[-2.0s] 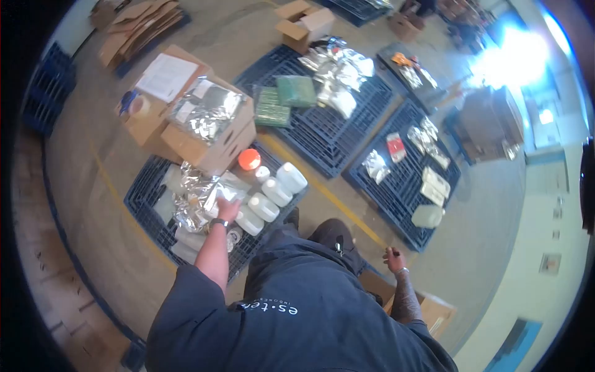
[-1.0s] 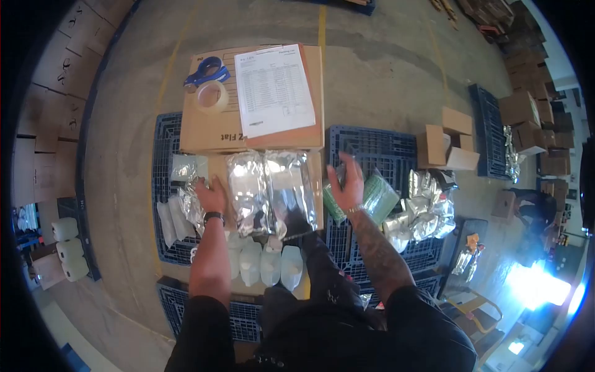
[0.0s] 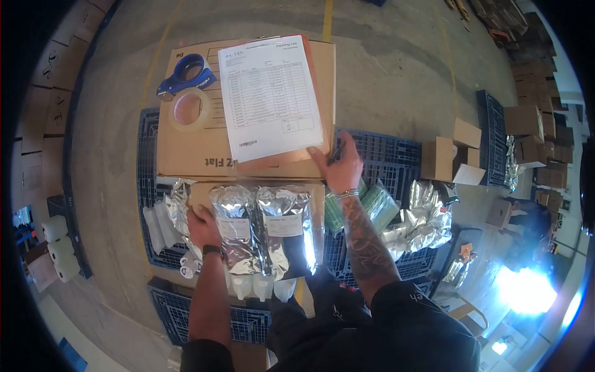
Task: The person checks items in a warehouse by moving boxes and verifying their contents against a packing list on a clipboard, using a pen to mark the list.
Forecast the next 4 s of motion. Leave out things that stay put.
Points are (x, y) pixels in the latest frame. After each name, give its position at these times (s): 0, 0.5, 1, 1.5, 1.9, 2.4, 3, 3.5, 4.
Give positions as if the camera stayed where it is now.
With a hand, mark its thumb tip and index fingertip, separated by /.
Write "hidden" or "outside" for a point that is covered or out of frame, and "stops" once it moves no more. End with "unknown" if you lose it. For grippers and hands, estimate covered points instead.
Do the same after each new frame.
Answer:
orange clipboard with packing list: (273, 100) (268, 93) (267, 80) (260, 65) (275, 62) (313, 98) outside outside outside
black pen: (338, 149) (339, 139) (321, 130) (329, 92) (355, 75) (398, 142) outside outside outside
left hand: (201, 206)/(194, 206) (200, 207)/(192, 206) (199, 205)/(191, 204) (199, 207)/(192, 206) (198, 207)/(191, 205) (197, 202)/(190, 199) outside outside unknown
right hand: (316, 149)/(343, 135) (323, 134)/(345, 120) (305, 135)/(322, 114) (317, 96)/(331, 78) (341, 80)/(345, 79) (378, 135)/(370, 125) outside outside outside

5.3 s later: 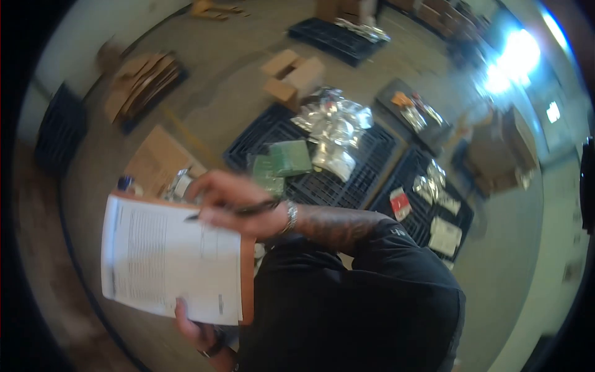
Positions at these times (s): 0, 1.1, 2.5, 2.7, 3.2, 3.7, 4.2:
orange clipboard with packing list: (177, 259) (220, 186) (185, 213) (186, 213) (162, 241) (190, 228) (191, 187)
black pen: (234, 211) (309, 194) (254, 175) (255, 176) (244, 148) (233, 189) (205, 164)
left hand: (177, 303)/(182, 285) (201, 231)/(210, 215) (191, 268)/(192, 247) (192, 268)/(195, 248) (174, 283)/(167, 268) (192, 253)/(192, 247) (188, 208)/(185, 216)
right hand: (204, 218)/(202, 211) (270, 192)/(263, 191) (232, 189)/(256, 186) (233, 190)/(258, 188) (251, 142)/(254, 148) (233, 193)/(233, 193) (208, 171)/(209, 163)

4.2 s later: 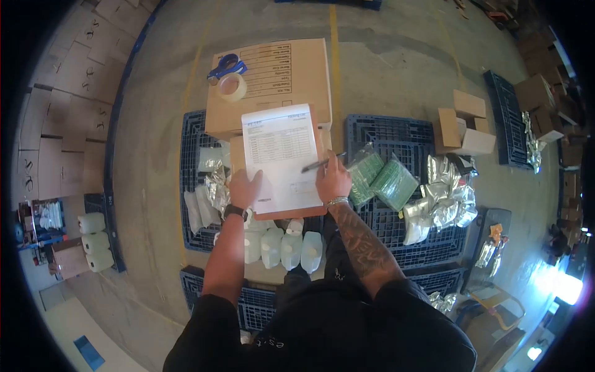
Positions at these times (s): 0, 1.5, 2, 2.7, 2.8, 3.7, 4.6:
black pen: (323, 162) (286, 160) stops
left hand: (259, 174)/(250, 174) (295, 343)/(297, 338) (277, 349)/(279, 347) (255, 352)/(261, 350) (263, 346)/(269, 344) (205, 319)/(209, 315) outside
right hand: (317, 166)/(326, 155) (290, 302)/(285, 292) (251, 294)/(250, 285) (178, 292)/(178, 287) (172, 294)/(172, 290) (192, 334)/(193, 332) (221, 343)/(223, 341)

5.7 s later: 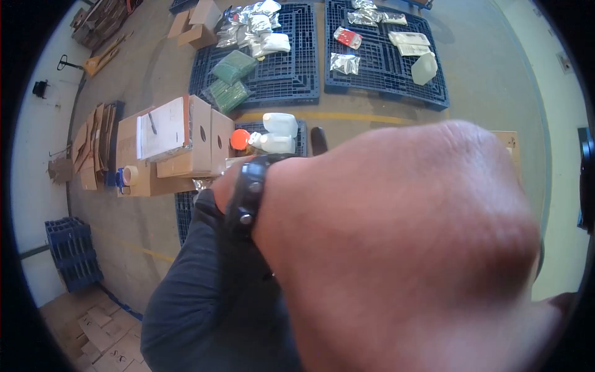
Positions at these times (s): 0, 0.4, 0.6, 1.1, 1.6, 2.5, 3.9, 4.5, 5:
left hand: (487, 323)/(509, 309) (433, 229)/(445, 213) (411, 202)/(424, 181) (385, 171)/(391, 147) (463, 115)/(467, 106) outside outside outside outside
right hand: (388, 210)/(390, 209) (387, 210)/(388, 211) (387, 208)/(389, 208) (393, 192)/(395, 194) (443, 146)/(443, 147) (483, 71)/(483, 76) outside outside outside

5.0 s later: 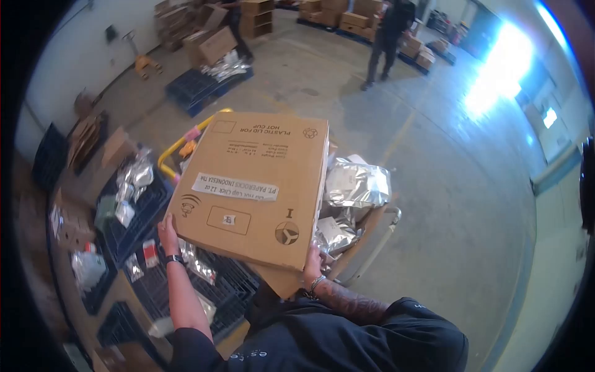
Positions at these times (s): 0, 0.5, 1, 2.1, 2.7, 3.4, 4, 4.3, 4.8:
cardboard box of cup lids with white label: (251, 188) (246, 240) (241, 318) (220, 285) stops
left hand: (169, 211)/(170, 216) (189, 309)/(190, 304) (217, 368)/(223, 365) (250, 337)/(230, 326) outside outside (196, 371)/(190, 364) (254, 365)/(250, 360) (237, 365)/(232, 362)
right hand: (312, 242)/(304, 242) (341, 232)/(333, 232) (240, 270)/(251, 273) (280, 318)/(285, 312) (304, 298)/(305, 292) (298, 295)/(298, 288) (295, 309)/(296, 300) (295, 308)/(298, 299) (293, 303)/(295, 297)

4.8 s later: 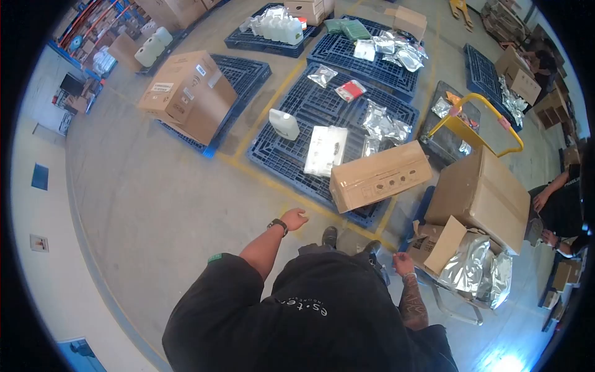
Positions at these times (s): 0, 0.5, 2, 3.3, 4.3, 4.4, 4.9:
cardboard box of cup lids with white label: (380, 177) (380, 177) (380, 177) (375, 143) (398, 142) (407, 142) (435, 165)
left hand: (308, 219)/(303, 212) (309, 234)/(304, 227) (340, 209)/(337, 202) (348, 163)/(343, 172) (388, 170)/(384, 174) (408, 170)/(403, 173) (489, 166)/(490, 151)
right hand: (393, 256)/(396, 255) (392, 258)/(397, 257) (455, 232)/(457, 229) (404, 112)/(397, 116) (492, 215)/(489, 221) (504, 224)/(501, 229) (475, 315)/(478, 328)

